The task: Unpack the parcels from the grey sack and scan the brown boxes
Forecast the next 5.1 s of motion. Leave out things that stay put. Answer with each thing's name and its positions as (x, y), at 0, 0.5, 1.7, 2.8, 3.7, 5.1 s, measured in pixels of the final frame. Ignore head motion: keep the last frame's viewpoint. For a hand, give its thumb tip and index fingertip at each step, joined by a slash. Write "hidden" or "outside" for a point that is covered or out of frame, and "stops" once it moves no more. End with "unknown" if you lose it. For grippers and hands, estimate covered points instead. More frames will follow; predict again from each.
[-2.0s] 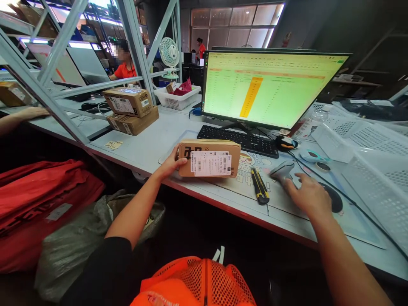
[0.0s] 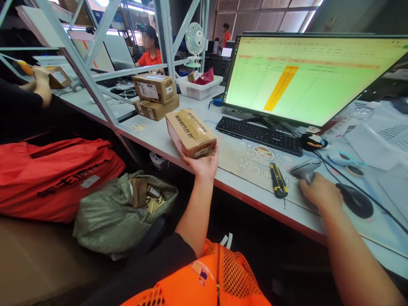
brown cardboard box with white shipping label: (191, 133) (196, 136) (193, 143) (224, 147) (227, 135) (231, 132)
grey handheld barcode scanner: (307, 173) (289, 172) (304, 172) (313, 181) stops
left hand: (186, 145)/(203, 137) (186, 146)/(194, 143) (179, 163)/(161, 129) unknown
right hand: (301, 178)/(312, 179) (287, 182)/(288, 175) (300, 178)/(308, 179) (248, 178)/(258, 140) (267, 151)/(268, 140) (261, 154)/(269, 141)

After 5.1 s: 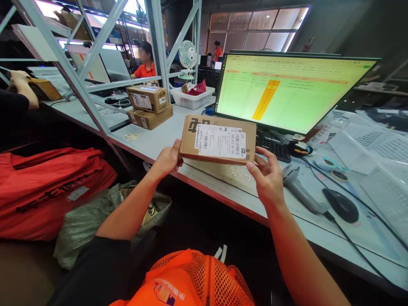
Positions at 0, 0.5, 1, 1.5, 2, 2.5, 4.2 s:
brown cardboard box with white shipping label: (218, 141) (220, 155) (218, 154) (217, 156) (216, 156) (211, 150) (184, 146)
left hand: (180, 138)/(180, 164) (191, 151)/(179, 166) (190, 151)/(187, 162) (190, 152)/(188, 161) (190, 152)/(190, 160) (191, 165)/(184, 137) (158, 163)/(148, 145)
right hand: (247, 162)/(255, 149) (249, 161)/(257, 149) (245, 163)/(251, 152) (243, 163)/(249, 153) (241, 163)/(248, 153) (244, 159)/(249, 149) (199, 160)/(207, 143)

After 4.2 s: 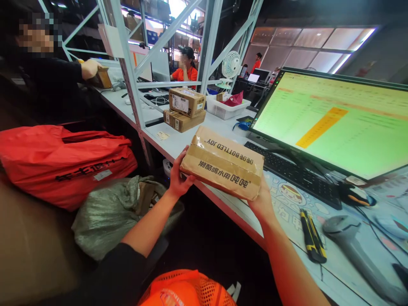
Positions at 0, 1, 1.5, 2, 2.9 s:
brown cardboard box with white shipping label: (222, 163) (261, 206) (265, 202) (272, 212) (201, 152)
left hand: (194, 176)/(185, 153) (235, 230)/(247, 211) (221, 213)/(220, 193) (224, 229)/(232, 206) (188, 155)/(187, 134)

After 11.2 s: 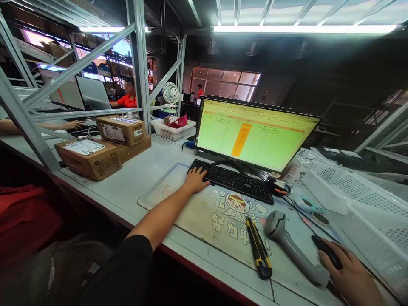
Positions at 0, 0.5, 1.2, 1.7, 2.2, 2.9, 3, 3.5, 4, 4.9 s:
right hand: (320, 249)/(319, 241) (319, 248)/(319, 239) (319, 249)/(316, 238) (319, 249)/(315, 238) (326, 251)/(324, 240) (326, 252)/(322, 241) stops

